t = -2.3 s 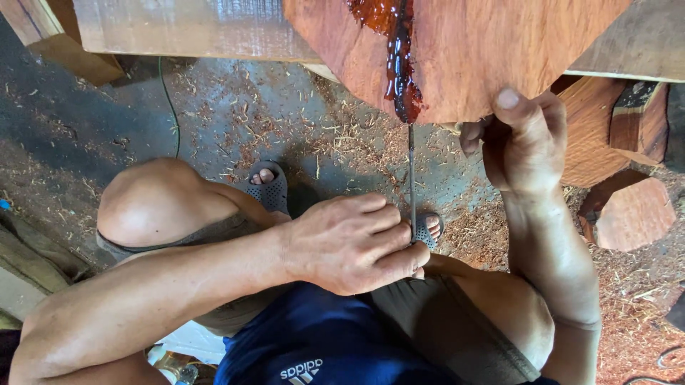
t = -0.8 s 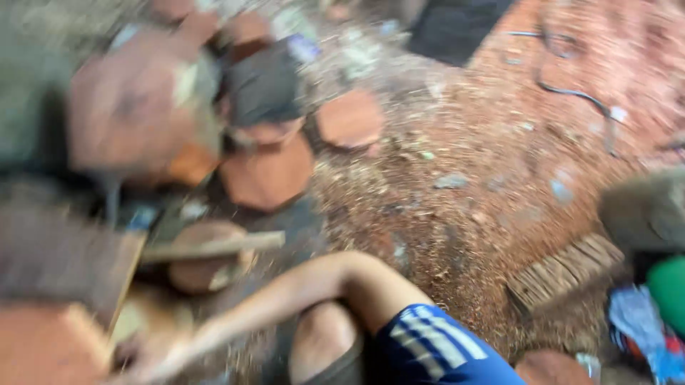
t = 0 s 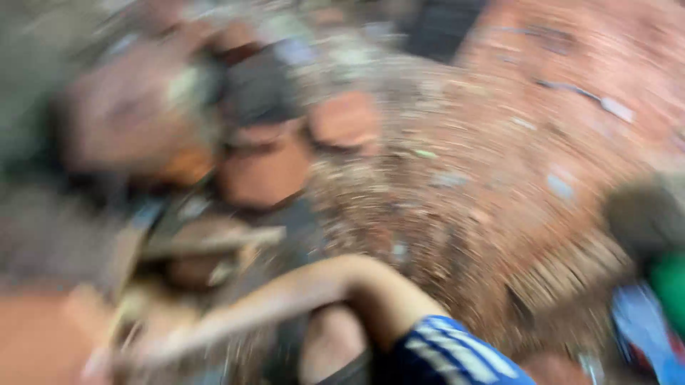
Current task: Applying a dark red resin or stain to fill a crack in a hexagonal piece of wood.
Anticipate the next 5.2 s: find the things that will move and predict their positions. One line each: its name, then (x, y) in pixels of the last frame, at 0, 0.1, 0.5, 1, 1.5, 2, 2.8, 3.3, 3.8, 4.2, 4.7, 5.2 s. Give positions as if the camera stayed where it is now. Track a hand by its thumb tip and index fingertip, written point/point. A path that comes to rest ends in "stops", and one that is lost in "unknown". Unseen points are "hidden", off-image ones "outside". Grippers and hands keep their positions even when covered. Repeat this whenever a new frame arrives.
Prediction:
thin metal rod: hidden hidden hidden (125, 377) (133, 355) (136, 331) (132, 334) (143, 331) (136, 334) (132, 328) (140, 326) (142, 326)
long wooden stick: (212, 243) (212, 243) (212, 243) (212, 243) (187, 227) (297, 254) (284, 239) (247, 213) (185, 253) (113, 316) stops
cracked polygonal wood slab with red resin: (45, 342) (8, 367) (12, 334) (3, 336) (0, 346) (0, 346) (0, 346) (0, 346) (0, 346) (3, 339) stops
right hand: (147, 243)/(168, 238) (123, 286)/(145, 279) (107, 314)/(111, 306) (91, 304)/(92, 296) (202, 233)/(186, 203) (234, 276)/(228, 260) (266, 252)/(255, 258) (256, 241)/(259, 232) (189, 251)/(191, 237) (83, 288)/(67, 238) (80, 288)/(60, 237) (78, 289)/(56, 236)

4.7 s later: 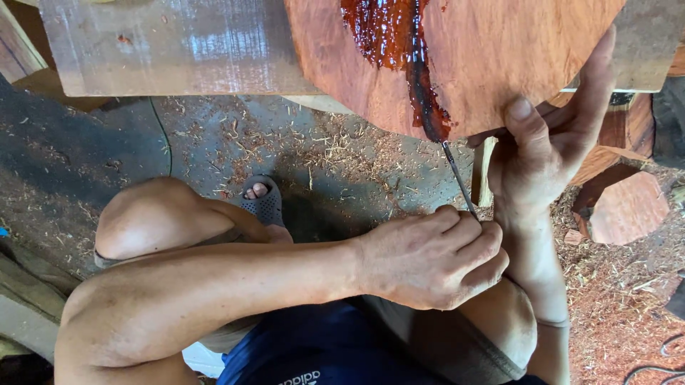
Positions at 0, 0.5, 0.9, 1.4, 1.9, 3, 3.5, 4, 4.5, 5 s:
thin metal rod: (467, 197) (467, 198) (466, 200) (465, 200) (463, 201) (470, 199) (470, 200) (473, 191) (466, 198) (486, 203)
cracked polygonal wood slab with red resin: (452, 34) (456, 33) (457, 33) (460, 33) (460, 34) (462, 32) (462, 32) (446, 28) (457, 28) outside
left hand: (482, 276)/(494, 252) (471, 278)/(490, 255) (468, 274)/(488, 251) (462, 272)/(485, 247) (458, 273)/(483, 246) (466, 268)/(493, 243) (466, 269)/(488, 245) (497, 275)/(504, 249) (476, 270)/(490, 242) (480, 280)/(510, 254)
right hand: (516, 107)/(592, 50) (518, 107)/(599, 47) (521, 109)/(599, 50) (522, 107)/(600, 50) (523, 107)/(605, 44) (521, 104)/(606, 32) (518, 107)/(593, 50) (510, 98)/(584, 40) (514, 102)/(591, 40) (527, 120)/(608, 54)

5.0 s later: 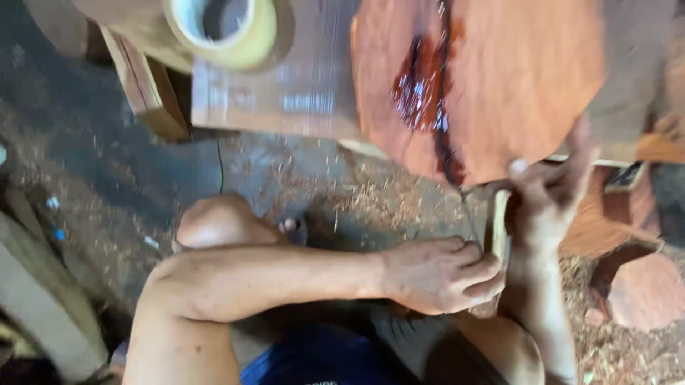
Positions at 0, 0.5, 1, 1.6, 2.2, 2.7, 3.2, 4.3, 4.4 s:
thin metal rod: (474, 230) (481, 272) (477, 305) stops
cracked polygonal wood slab with red resin: (476, 75) (469, 95) (464, 148) stops
left hand: (471, 301)/(496, 277) (471, 333)/(506, 308) (456, 373)/(457, 355) (368, 277)/(370, 239) (313, 302)/(316, 256) unknown
right hand: (508, 165)/(569, 118) (509, 186)/(534, 151) (529, 242)/(509, 245) (441, 316)/(425, 306) unknown

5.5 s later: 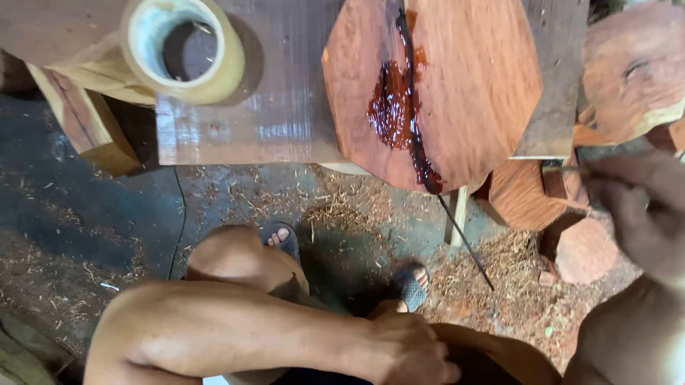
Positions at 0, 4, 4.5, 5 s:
thin metal rod: (467, 242) (443, 242) stops
left hand: outside/(432, 372) (451, 346)/(477, 293) (447, 349)/(476, 296) (443, 347)/(474, 297)

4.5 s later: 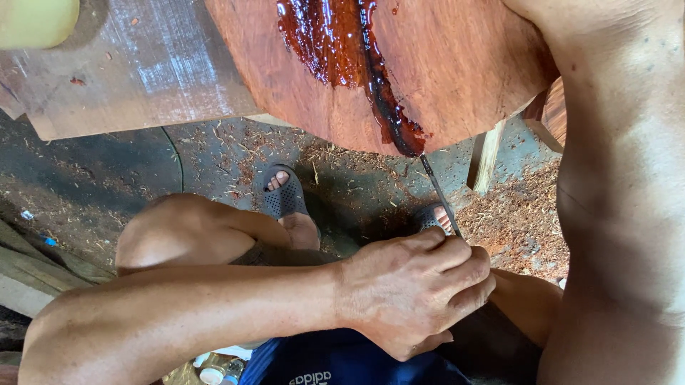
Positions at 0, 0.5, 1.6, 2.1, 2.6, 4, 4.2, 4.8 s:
thin metal rod: (448, 211) (446, 212) (449, 225) (445, 224) (445, 224) (440, 221) stops
small flat metal spatula: hidden hidden hidden hidden outside (366, 26) (366, 52) (373, 93)
left hand: (442, 344)/(488, 285) (438, 342)/(484, 286) (449, 327)/(495, 290) (445, 328)/(494, 294) (444, 325)/(490, 289) (452, 324)/(483, 285) stops

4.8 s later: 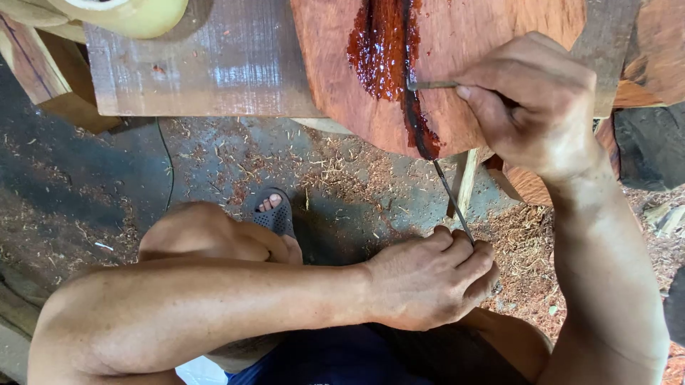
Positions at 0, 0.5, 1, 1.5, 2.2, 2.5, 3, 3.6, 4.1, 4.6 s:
small flat metal spatula: (437, 84) (439, 105) (446, 117) (448, 136) (448, 147) (447, 156) (451, 148) stops
right hand: (467, 84)/(467, 78) (472, 102)/(468, 101) (479, 113)/(479, 114) (482, 133)/(474, 127) (477, 157)/(477, 153) (468, 166)/(473, 159) (471, 163)/(477, 163) (465, 163)/(477, 164) (470, 165)/(481, 173) (478, 159)/(484, 170)

